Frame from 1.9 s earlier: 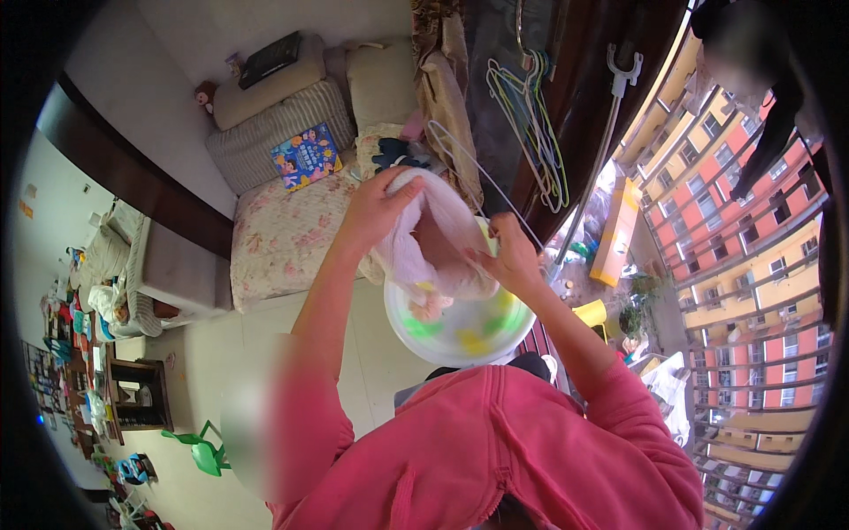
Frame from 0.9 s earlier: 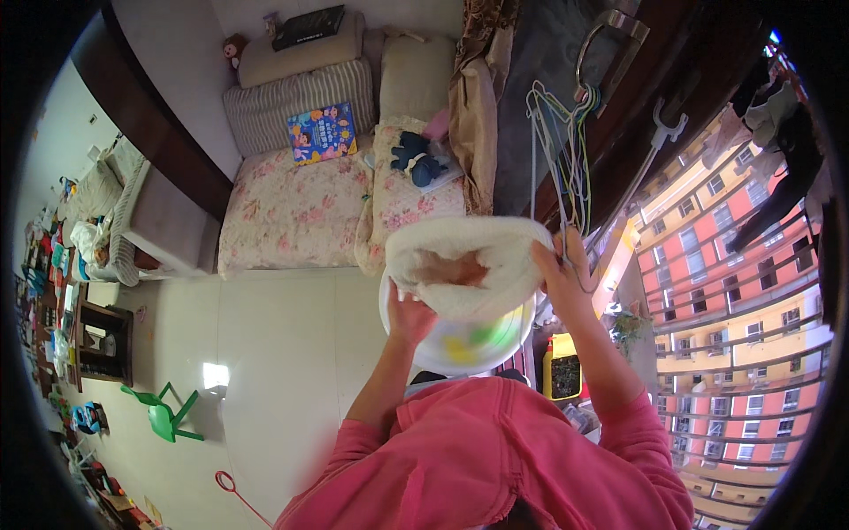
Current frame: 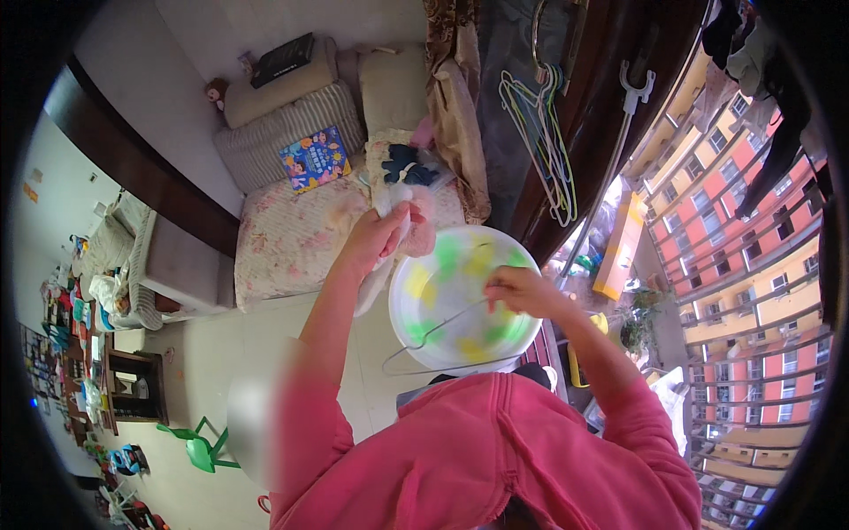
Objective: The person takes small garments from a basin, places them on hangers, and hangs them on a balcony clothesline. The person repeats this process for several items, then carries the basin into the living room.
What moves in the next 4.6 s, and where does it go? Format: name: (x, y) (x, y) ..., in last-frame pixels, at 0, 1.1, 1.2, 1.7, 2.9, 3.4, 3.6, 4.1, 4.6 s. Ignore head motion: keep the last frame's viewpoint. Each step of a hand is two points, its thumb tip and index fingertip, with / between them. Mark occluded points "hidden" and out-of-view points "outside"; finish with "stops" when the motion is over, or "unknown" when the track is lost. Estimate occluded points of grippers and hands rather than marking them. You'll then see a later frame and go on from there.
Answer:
pink and white knit pom-pom hat: (401, 232) (469, 275) (468, 276) (472, 307) (483, 324) (459, 319) (462, 316) (451, 301) (470, 336)
pale wire clothes hanger: (471, 331) (456, 349) (455, 350) (492, 361) (470, 340) (470, 341) (469, 344) (463, 345) (430, 354)
left hand: (404, 207)/(417, 217) (483, 331)/(475, 313) (483, 334)/(476, 314) (476, 338)/(473, 332) (465, 321)/(467, 336) (460, 348)/(460, 337) (456, 351)/(456, 340) (437, 317)/(434, 311) (450, 321)/(447, 317)
right hand: (490, 293)/(491, 295) (482, 304)/(490, 283) (484, 303)/(492, 278) (481, 342)/(481, 325) (509, 368)/(499, 338) (493, 330)/(486, 288) (473, 327)/(463, 307) (460, 287)/(470, 296) (466, 305)/(470, 302)

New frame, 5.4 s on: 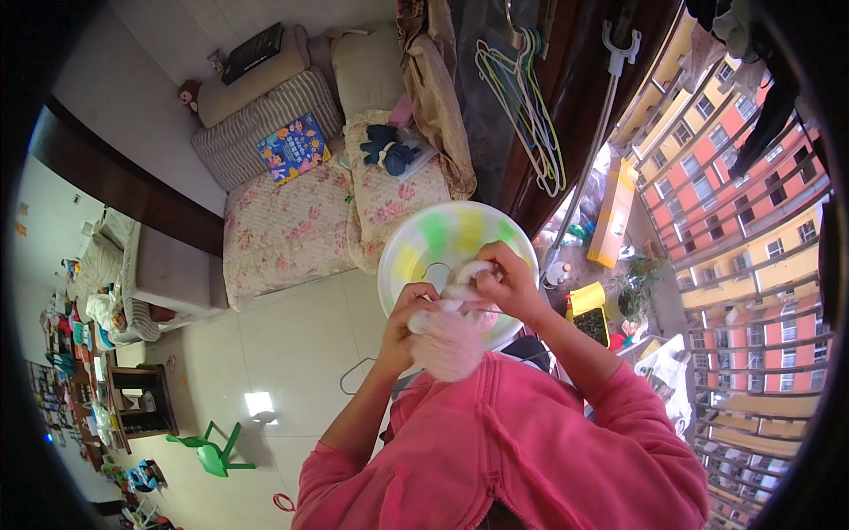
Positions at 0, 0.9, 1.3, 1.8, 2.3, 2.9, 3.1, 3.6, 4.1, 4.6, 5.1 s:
pink and white knit pom-pom hat: (455, 315) (435, 317) (439, 302) (414, 275) (458, 284) (460, 278) (453, 269) (487, 264) (557, 249) (736, 116) (785, 122)
pale wire clothes hanger: (422, 338) (441, 320) (452, 297) (459, 279) (454, 270) (464, 267) (455, 247) (489, 252) (560, 226) (737, 98) hidden
metal forked clothes pole: (590, 159) (590, 159) (590, 159) (590, 159) (590, 159) (590, 159) (590, 159) (590, 159) (589, 198) (654, 218) (681, 202)
left hand: (444, 329)/(438, 317) (369, 319)/(376, 351) (339, 302)/(358, 333) (302, 278)/(326, 289) (408, 246)/(400, 233) (449, 250)/(450, 223) (447, 236)/(446, 208) (451, 245)/(453, 215) (522, 215)/(510, 176) (728, 25)/outside unknown
right hand: (479, 274)/(484, 261) (548, 295)/(540, 289) (445, 255)/(446, 256) (465, 225)/(475, 225) (454, 237)/(462, 228) (516, 268)/(520, 252) (500, 280)/(494, 261) (582, 225)/(576, 216) (579, 200)/(578, 205) (649, 267)/(648, 267) (671, 254)/(661, 246)

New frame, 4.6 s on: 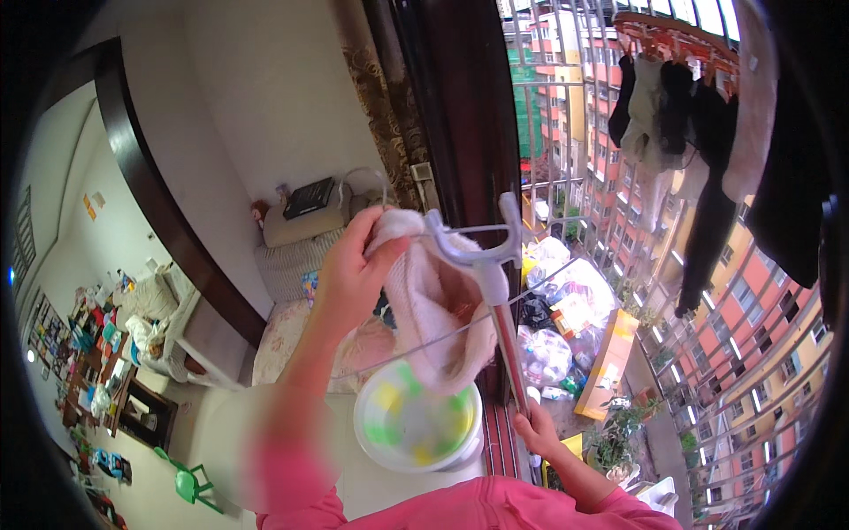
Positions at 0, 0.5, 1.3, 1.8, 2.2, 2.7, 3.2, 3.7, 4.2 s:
pink and white knit pom-pom hat: (431, 302) (532, 273) (673, 66) hidden hidden hidden hidden hidden hidden
pale wire clothes hanger: (444, 285) (534, 224) (685, 34) hidden hidden hidden hidden hidden hidden
metal forked clothes pole: (517, 378) (554, 361) (664, 251) (732, 168) (754, 118) (652, 103) (570, 47) (573, 45) (594, 33)
left hand: (402, 239)/(393, 216) (511, 192)/(509, 156) (562, 55)/(542, 9) (589, 412)/(596, 398) (573, 432)/(571, 428) (527, 412)/(519, 410) (562, 324)/(552, 324) (587, 217)/(579, 202) (489, 174)/(478, 143)
right hand: (514, 418)/(520, 418) (543, 408)/(542, 401) (644, 290)/(642, 306) (741, 31)/(741, 74) unknown

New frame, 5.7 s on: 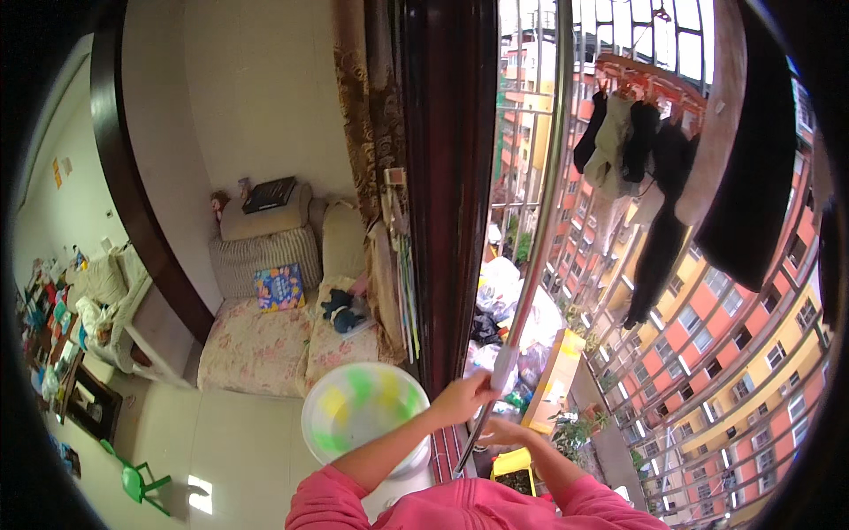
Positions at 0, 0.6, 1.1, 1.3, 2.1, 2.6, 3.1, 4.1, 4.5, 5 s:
metal forked clothes pole: (531, 285) (473, 315) (469, 303) (469, 290) (474, 291) (457, 292) hidden hidden hidden hidden
white basin with green and yellow patches: (365, 417) (365, 417) (365, 417) (365, 417) (365, 417) (363, 420) (311, 437) hidden hidden hidden
left hand: (494, 394)/(494, 382) (444, 426)/(441, 416) (428, 319)/(401, 299) (432, 317)/(418, 306) (349, 381)/(344, 369) outside outside outside unknown
right hand: (477, 443)/(474, 435) (465, 345)/(460, 350) (439, 326)/(445, 324) (428, 308)/(438, 311) (438, 343)/(444, 335) (419, 457)/(420, 462) (376, 468)/(376, 470) (145, 511)/(158, 516) (119, 512)/(124, 513) unknown

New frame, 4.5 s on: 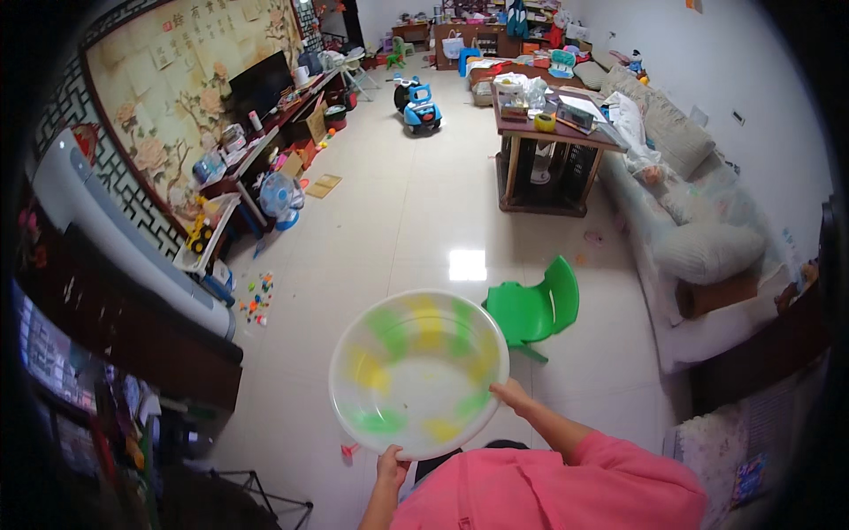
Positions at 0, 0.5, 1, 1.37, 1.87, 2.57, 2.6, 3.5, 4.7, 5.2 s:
white basin with green and yellow patches: (419, 375) (410, 237) (380, 171) (384, 132) (368, 104) (360, 77) (360, 76) (376, 59) (380, 48) (359, 48)
left hand: (398, 448)/(396, 440) (380, 282)/(381, 284) (358, 208)/(360, 211) (363, 155)/(364, 159) (354, 123)/(354, 126) (347, 89)/(345, 92) (347, 88)/(345, 91) (365, 64)/(366, 66) (374, 53)/(374, 55) (357, 54)/(357, 56)
right hand: (489, 388)/(487, 384) (467, 267)/(465, 272) (425, 190)/(425, 198) (419, 145)/(421, 151) (397, 110)/(399, 116) (380, 84)/(381, 88) (380, 83)/(381, 87) (390, 64)/(391, 67) (393, 47)/(393, 49) (372, 48)/(372, 51)

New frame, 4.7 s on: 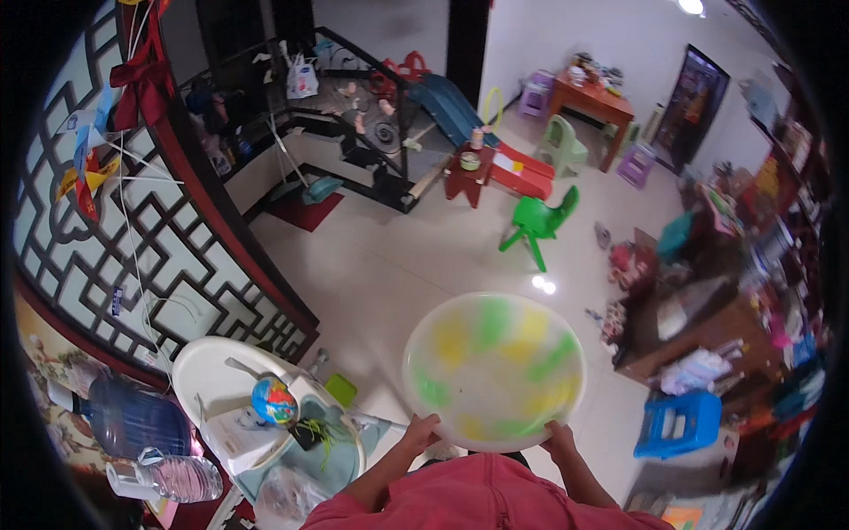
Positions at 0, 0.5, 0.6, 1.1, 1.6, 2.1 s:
white basin with green and yellow patches: (494, 371) (413, 244) (392, 231) (316, 191) (265, 177) (219, 214)
left hand: (440, 418)/(438, 408) (383, 291)/(384, 294) (372, 289)/(369, 284) (308, 229)/(307, 231) (272, 194)/(267, 193) (234, 209)/(231, 214)
right hand: (549, 422)/(545, 420) (473, 262)/(472, 267) (449, 240)/(450, 247) (360, 188)/(363, 194) (308, 172)/(305, 171) (257, 200)/(253, 202)

